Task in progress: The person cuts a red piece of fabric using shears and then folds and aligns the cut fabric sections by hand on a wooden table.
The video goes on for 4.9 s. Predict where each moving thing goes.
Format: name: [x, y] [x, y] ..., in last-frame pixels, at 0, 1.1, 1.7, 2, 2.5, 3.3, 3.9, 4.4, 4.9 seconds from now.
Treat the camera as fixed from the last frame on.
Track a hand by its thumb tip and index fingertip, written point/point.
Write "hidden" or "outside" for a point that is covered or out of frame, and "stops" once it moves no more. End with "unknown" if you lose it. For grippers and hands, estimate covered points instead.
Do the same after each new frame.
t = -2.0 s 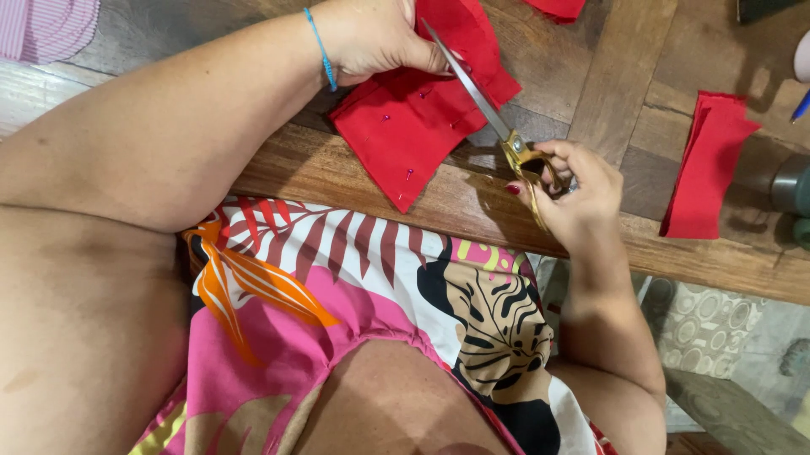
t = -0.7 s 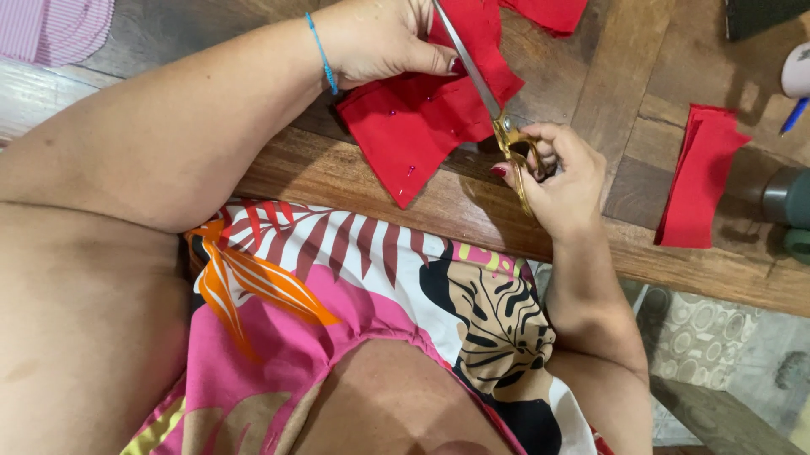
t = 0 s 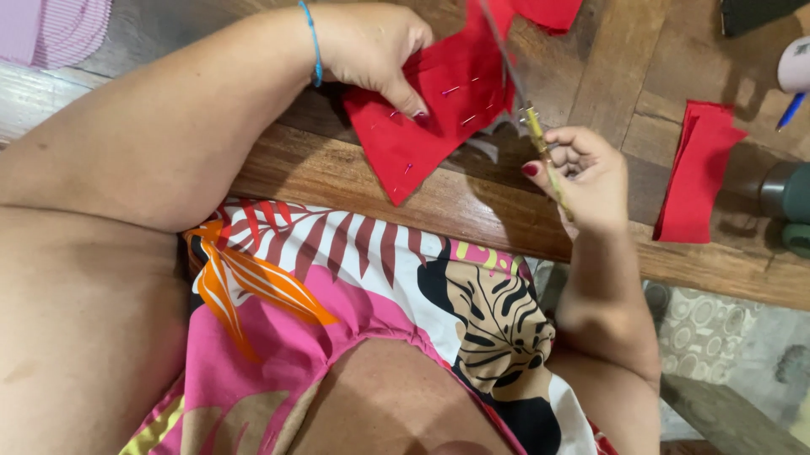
gold-handled shears: [529, 118] [567, 132] [545, 139] [551, 172] [559, 178] [551, 160] [554, 160] [557, 160] [547, 150]
pinned red fabric piece: [428, 101] [476, 34] [431, 56] [445, 71] [467, 93] [453, 86] [449, 78] stops
left hand: [418, 123]/[423, 97] outside [443, 21]/[447, 16] unknown
right hand: [526, 166]/[544, 141] [555, 182]/[537, 160] [553, 193]/[535, 186] [580, 229]/[535, 210] [573, 235]/[559, 203] [569, 218]/[559, 185] [564, 208]/[559, 191] [567, 203]/[564, 192] [558, 198]/[556, 183]

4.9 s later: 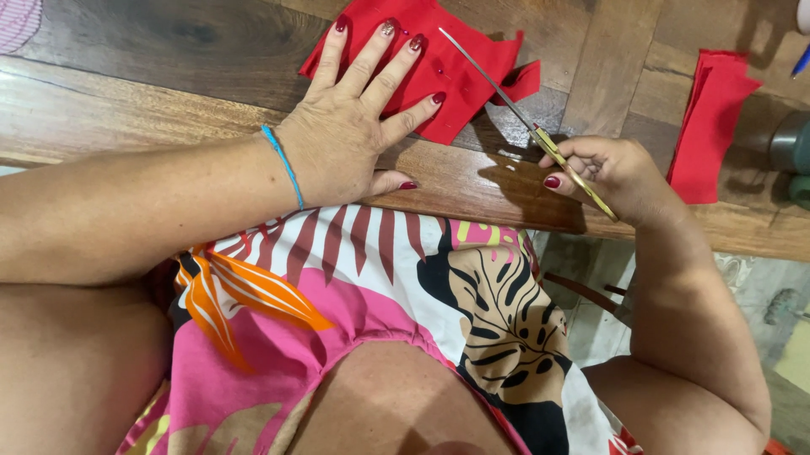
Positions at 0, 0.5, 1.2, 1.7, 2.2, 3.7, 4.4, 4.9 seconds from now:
gold-handled shears: [537, 134] [534, 126] [546, 127] [550, 122] [538, 88] [528, 94] [525, 92] [509, 91]
pinned red fabric piece: [415, 66] [418, 64] [438, 65] [420, 50] [374, 17] [372, 49] [371, 49] [380, 65]
left hand: [408, 189]/[438, 103] [408, 188]/[439, 104] [416, 142]/[445, 52] [403, 13]/[372, 8] outside [339, 14]/outside [344, 19]/[383, 11] [362, 43]/[386, 44]
right hand: [549, 186]/[547, 170] [548, 181]/[542, 163] [555, 173]/[557, 166] [554, 169]/[555, 157] [543, 138]/[547, 97] [516, 142]/[538, 88] [516, 134]/[541, 93] [496, 143]/[526, 87]

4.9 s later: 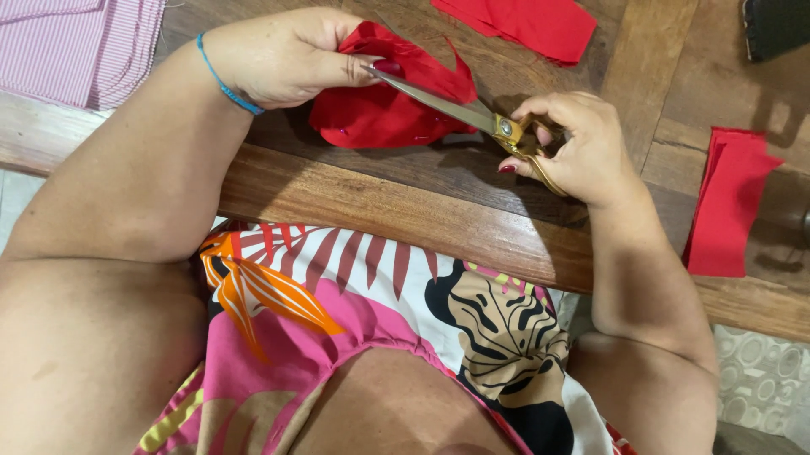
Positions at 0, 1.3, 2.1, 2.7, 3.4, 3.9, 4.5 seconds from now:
gold-handled shears: [505, 129] [487, 128] [501, 126] [499, 127] [492, 129] [489, 133] [591, 56]
pinned red fabric piece: [390, 96] [391, 112] [411, 101] [414, 108] [417, 117] [419, 121] [415, 128]
left hand: [376, 78]/[397, 82] [401, 96]/[413, 103] [406, 59]/[419, 68] [413, 62]/[439, 83] [419, 80]/[428, 105] [420, 89]/[387, 107] [415, 81]/[424, 103]
right hand: [493, 172]/[520, 126] [482, 174]/[505, 124] [494, 170]/[516, 128] [491, 169]/[516, 134] [481, 167]/[507, 127] [478, 170]/[504, 134] [584, 89]/[605, 76]

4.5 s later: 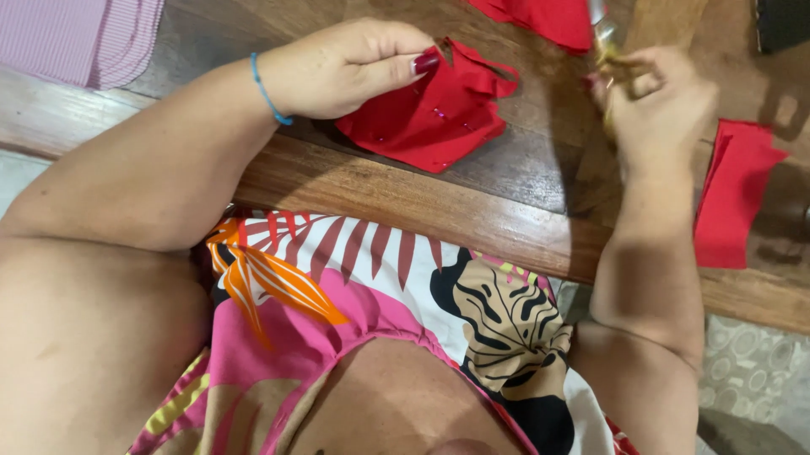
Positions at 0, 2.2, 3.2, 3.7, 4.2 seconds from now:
gold-handled shears: [605, 44] [660, 48] stops
pinned red fabric piece: [424, 116] [410, 128] [390, 123] [388, 113] [384, 94]
left hand: [426, 67]/[434, 90] [408, 66]/[419, 95] [389, 56]/[402, 84] [387, 51]/[406, 81] [398, 25]/[419, 58]

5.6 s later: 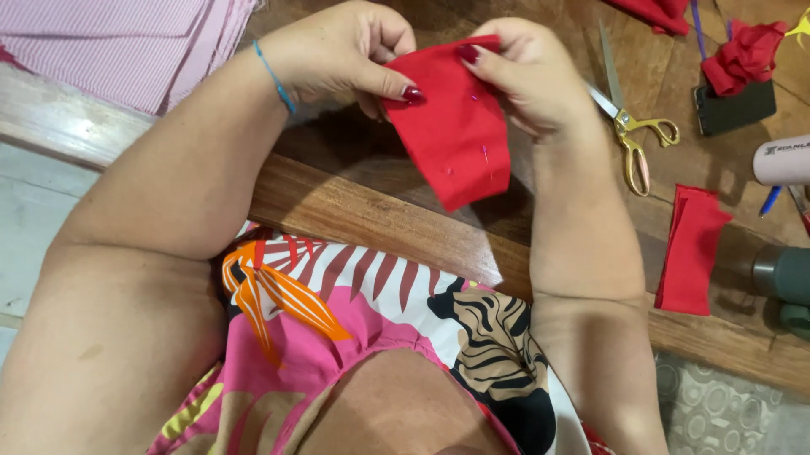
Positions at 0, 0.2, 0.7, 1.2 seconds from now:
pinned red fabric piece: [453, 120] [422, 131] [417, 127] [410, 73]
left hand: [417, 97]/[405, 76] [413, 111]/[404, 86] [427, 97]/[399, 94] [430, 50]/[429, 45]
right hand: [463, 60]/[471, 61] [423, 80]/[420, 76] [413, 66]/[415, 66] [450, 38]/[454, 30]

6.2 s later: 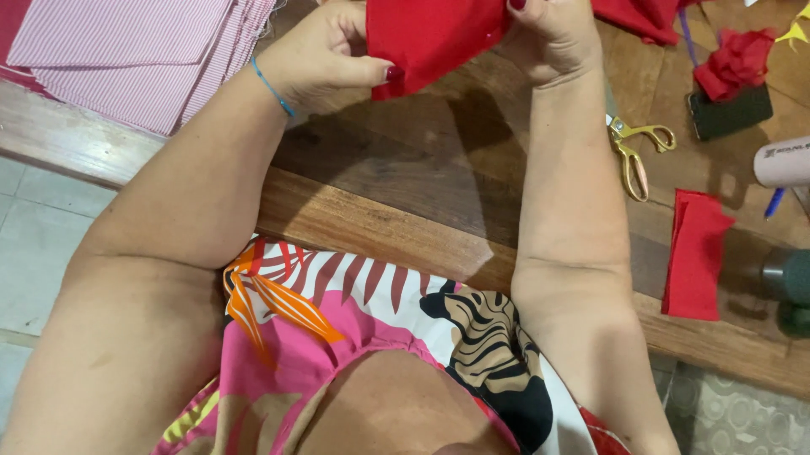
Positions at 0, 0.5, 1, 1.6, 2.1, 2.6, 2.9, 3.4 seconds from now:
pinned red fabric piece: [428, 38] [429, 83] [400, 74] [403, 84] [415, 82] [420, 94] [428, 85] [416, 100]
left hand: [400, 77]/[406, 66] [417, 93]/[426, 64] [414, 51]/[419, 40] [417, 57]/[418, 53] [421, 73]/[421, 71] [420, 82]/[426, 71] [430, 80]/[439, 68] [424, 81]/[419, 81]

